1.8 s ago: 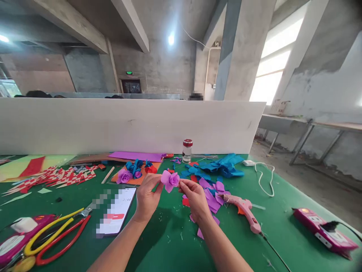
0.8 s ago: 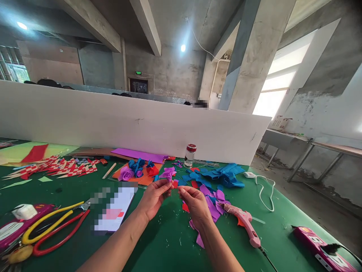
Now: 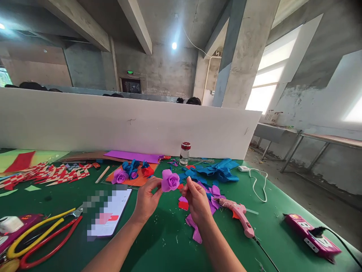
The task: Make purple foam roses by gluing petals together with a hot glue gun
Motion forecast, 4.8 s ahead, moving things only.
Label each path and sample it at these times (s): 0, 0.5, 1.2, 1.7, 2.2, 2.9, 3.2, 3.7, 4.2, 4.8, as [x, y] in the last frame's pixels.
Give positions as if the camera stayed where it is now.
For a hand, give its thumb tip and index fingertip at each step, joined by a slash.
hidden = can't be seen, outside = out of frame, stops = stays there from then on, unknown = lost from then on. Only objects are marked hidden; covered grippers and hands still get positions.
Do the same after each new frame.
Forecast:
purple foam rose on a wire stem: [170, 181] [172, 182] [172, 182] [169, 179] [174, 183] [175, 184] [176, 185] [172, 185] [168, 182] [168, 184]
left hand: [168, 186]/[170, 185] [166, 185]/[171, 185] [167, 185]/[171, 186] [168, 185]/[169, 182] [175, 191]/[177, 186] [175, 191]/[177, 187] [175, 192]/[178, 188] [171, 189]/[172, 188] [168, 187]/[169, 184] [168, 186]/[169, 184]
right hand: [187, 179]/[185, 190] [179, 185]/[179, 194] [180, 186]/[181, 193] [188, 179]/[184, 194] [185, 179]/[183, 187] [184, 180]/[184, 190] [185, 180]/[187, 191] [190, 177]/[189, 183] [175, 187]/[174, 188] [178, 190]/[174, 192]

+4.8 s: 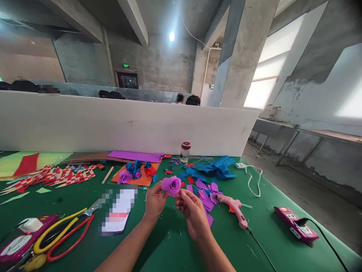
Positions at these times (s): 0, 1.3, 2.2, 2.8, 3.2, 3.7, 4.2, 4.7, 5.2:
purple foam rose on a wire stem: [172, 186] [175, 186] [174, 177] [171, 183] [169, 181] [168, 181] [166, 180] [168, 182] [171, 186]
left hand: [172, 187]/[173, 185] [183, 198]/[180, 195] [180, 187]/[178, 186] [177, 192]/[176, 190] [176, 190]/[174, 190] [175, 190]/[174, 190] [173, 189]/[172, 189] [174, 193]/[173, 192] [177, 197]/[176, 198]
right hand: [182, 192]/[178, 193] [183, 205]/[181, 209] [213, 207]/[209, 204] [219, 199]/[218, 205] [219, 182]/[218, 186] [207, 185]/[205, 186] [212, 175]/[210, 176] [214, 199]/[211, 201] [214, 202]/[211, 202]

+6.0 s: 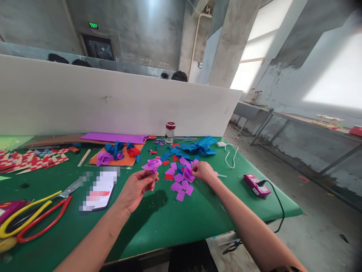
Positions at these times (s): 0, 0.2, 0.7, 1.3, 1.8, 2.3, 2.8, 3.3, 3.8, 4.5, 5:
purple foam rose on a wire stem: [153, 165] [153, 165] [147, 167] [147, 173] [158, 161] [171, 165] [172, 167] [170, 166] [164, 168] [155, 163] [156, 165]
purple foam petal: hidden hidden hidden hidden hidden hidden hidden [177, 183] [172, 183] [173, 177] [169, 161]
left hand: [158, 175]/[157, 176] [158, 176]/[157, 177] [155, 180]/[153, 180] [155, 187]/[153, 185] [164, 172]/[162, 172] [176, 173]/[173, 173] [176, 176]/[174, 175] [173, 174]/[170, 173] [168, 177]/[166, 176] [156, 169]/[156, 165] [165, 172]/[162, 169]
right hand: [195, 173]/[192, 175] [194, 173]/[192, 175] [195, 173]/[192, 173] [195, 170]/[195, 173] [192, 173]/[190, 175] [182, 178]/[181, 182] [181, 180]/[180, 183] [184, 178]/[182, 180] [175, 179]/[176, 181] [176, 178]/[178, 180] [169, 165]/[168, 167]

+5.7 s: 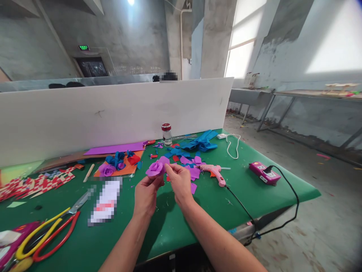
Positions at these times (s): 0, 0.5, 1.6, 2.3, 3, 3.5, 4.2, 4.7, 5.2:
purple foam rose on a wire stem: [155, 168] [157, 174] [160, 178] [161, 178] [161, 178] [150, 171] [159, 172] [169, 178] [165, 178]
purple foam petal: [164, 162] [166, 165] [167, 169] [168, 169] [168, 170] [171, 174] [169, 197] stops
left hand: [163, 176]/[161, 173] [164, 178]/[160, 172] [161, 182]/[161, 175] [161, 182]/[162, 175] [162, 182]/[162, 176] [151, 177]/[154, 177] [168, 192]/[165, 187] [166, 197]/[168, 190] [166, 195]/[164, 186]
right hand: [166, 164]/[162, 170] [164, 173]/[164, 170] [172, 170]/[166, 180] [172, 172]/[168, 183] [171, 173]/[169, 184] [178, 171]/[176, 178] [171, 192]/[174, 201] [187, 188]/[191, 193] [215, 175]/[222, 182]

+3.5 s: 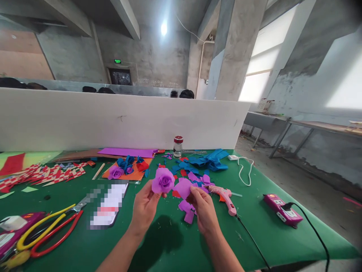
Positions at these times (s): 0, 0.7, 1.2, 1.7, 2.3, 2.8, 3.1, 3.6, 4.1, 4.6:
purple foam rose on a wire stem: [163, 181] [171, 183] [178, 192] [173, 190] stops
purple foam petal: [183, 188] [178, 214] [175, 217] [174, 214] stops
pink hot glue gun: [225, 195] [225, 195] [225, 195] [227, 194] [214, 199] [201, 205] [196, 207] [194, 210] stops
left hand: [164, 188]/[165, 188] [178, 208]/[175, 201] [172, 212]/[175, 205] [172, 210]/[171, 200] stops
right hand: [191, 186]/[187, 194] [181, 208]/[183, 220] [197, 207]/[199, 214] [226, 199]/[234, 208] unknown

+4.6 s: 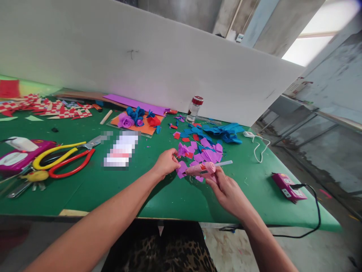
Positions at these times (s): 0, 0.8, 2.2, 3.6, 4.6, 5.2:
pink hot glue gun: [204, 169] [206, 168] [206, 168] [207, 168] [206, 168] [212, 165]
right hand: [210, 179]/[208, 173] [211, 177]/[209, 171] [211, 176]/[209, 171] [212, 176]/[212, 170] [211, 176]/[209, 171] [217, 174]/[216, 170]

